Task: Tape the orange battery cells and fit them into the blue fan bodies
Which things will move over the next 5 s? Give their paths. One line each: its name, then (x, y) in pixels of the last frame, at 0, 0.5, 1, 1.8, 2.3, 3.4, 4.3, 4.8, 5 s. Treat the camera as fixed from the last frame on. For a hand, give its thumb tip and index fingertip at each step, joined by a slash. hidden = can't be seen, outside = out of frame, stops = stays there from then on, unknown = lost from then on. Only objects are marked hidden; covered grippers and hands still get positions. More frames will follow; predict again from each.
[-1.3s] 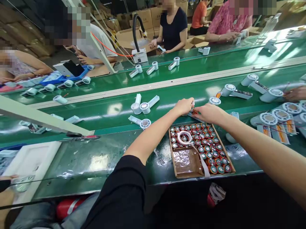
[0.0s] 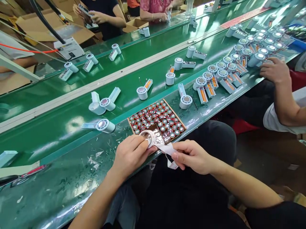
small white tape roll: (147, 138) (139, 142) (147, 143) (161, 144) (167, 142) (145, 128) (145, 128) (146, 127) (149, 135)
orange battery cell: hidden hidden hidden (169, 142) (187, 122) (168, 90) (143, 86) (133, 84) (133, 84)
light blue fan body: (109, 102) (109, 102) (109, 102) (109, 102) (109, 102) (142, 99) (138, 96) (141, 85) (141, 85)
left hand: (153, 149)/(151, 149) (134, 151)/(142, 148) unknown
right hand: (170, 155)/(176, 165) (177, 185)/(173, 190) (163, 131)/(163, 130) (170, 144)/(163, 132) (196, 118)/(204, 108) (183, 101)/(193, 86) (148, 97)/(148, 95) (196, 137)/(191, 130) (165, 150)/(163, 145)

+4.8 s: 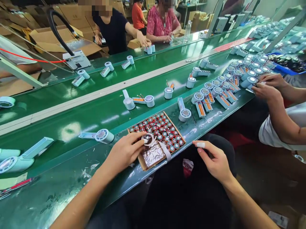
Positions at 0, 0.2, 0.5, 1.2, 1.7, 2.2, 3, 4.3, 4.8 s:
small white tape roll: (148, 139) (152, 148) (132, 146) (151, 155) (152, 156) (149, 156) (146, 158) (151, 163) (163, 160)
orange battery cell: hidden hidden hidden (165, 139) (165, 140) (165, 141) (184, 127) (172, 136) (173, 154)
left hand: (144, 147)/(146, 143) (145, 153)/(147, 152) (131, 154)/(132, 153) (146, 166)/(150, 164) (148, 163)/(152, 163) (143, 164)/(150, 163) (140, 167)/(146, 167) (146, 171)/(151, 170) (159, 171)/(161, 171)
right hand: (198, 151)/(193, 144) (168, 165)/(166, 159) (157, 195)/(161, 196) (172, 133)/(173, 132) (164, 145)/(161, 141) (169, 130)/(165, 128) (172, 128)/(166, 128) (167, 138)/(163, 124) (167, 154)/(167, 156)

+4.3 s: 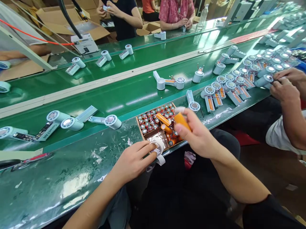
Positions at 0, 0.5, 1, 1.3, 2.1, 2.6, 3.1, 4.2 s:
small white tape roll: (156, 149) (168, 146) (193, 194) hidden hidden hidden hidden hidden
orange battery cell: (182, 123) (180, 142) (212, 112) (236, 127) (226, 150) hidden hidden hidden
light blue fan body: (159, 81) (159, 81) (159, 81) (159, 81) (167, 74) (174, 81) (165, 98) (164, 97)
left hand: (151, 156)/(156, 155) (165, 156)/(166, 157) (189, 197)/(182, 198) (149, 177)/(148, 177) (176, 74)/(169, 75) (171, 91)/(169, 86) (161, 100)/(162, 99) (170, 91)/(167, 88)
right hand: (177, 124)/(172, 111) (174, 141)/(173, 143) (223, 109)/(216, 100) (246, 124)/(242, 115) (232, 148)/(229, 144) unknown

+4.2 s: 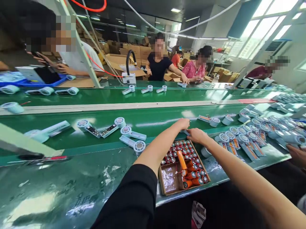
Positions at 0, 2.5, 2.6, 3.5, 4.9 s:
light blue fan body: (185, 130) (210, 123) stops
left hand: (191, 126)/(188, 123) outside/(263, 206) outside/(254, 209) outside outside
right hand: (188, 135)/(186, 134) outside unknown

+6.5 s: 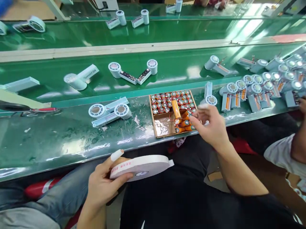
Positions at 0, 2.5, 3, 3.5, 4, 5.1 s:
large white tape roll: hidden (166, 111) (166, 111) (166, 111) (166, 111) (148, 93)
orange battery cell: (176, 109) hidden hidden (142, 74) hidden hidden
light blue fan body: (79, 79) hidden (128, 91) (124, 91) (127, 85) hidden

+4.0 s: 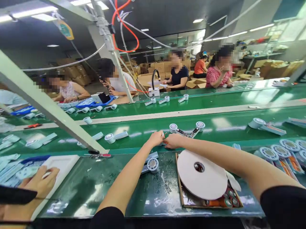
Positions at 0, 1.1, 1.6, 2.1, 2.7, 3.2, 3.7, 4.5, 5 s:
large white tape roll: (201, 172) (182, 151) (161, 168) (166, 168) (171, 169) (178, 173) (178, 178) (193, 156) (194, 161)
orange battery cell: hidden hidden hidden hidden hidden (243, 164) (226, 177) (294, 169) outside
light blue fan body: (164, 140) hidden (199, 139) stops
light blue fan body: (152, 156) (152, 156) (152, 156) (152, 156) (152, 156) (152, 156) (152, 156) (152, 156) (159, 148)
left hand: (165, 137)/(162, 136) (186, 177)/(181, 154) (177, 194)/(161, 168) unknown
right hand: (166, 146)/(166, 143) (246, 217)/(241, 221) (216, 191)/(211, 184) (208, 185)/(209, 184) (212, 193)/(208, 187) (236, 171)/(238, 162) (229, 187)/(224, 167) (292, 176)/outside outside

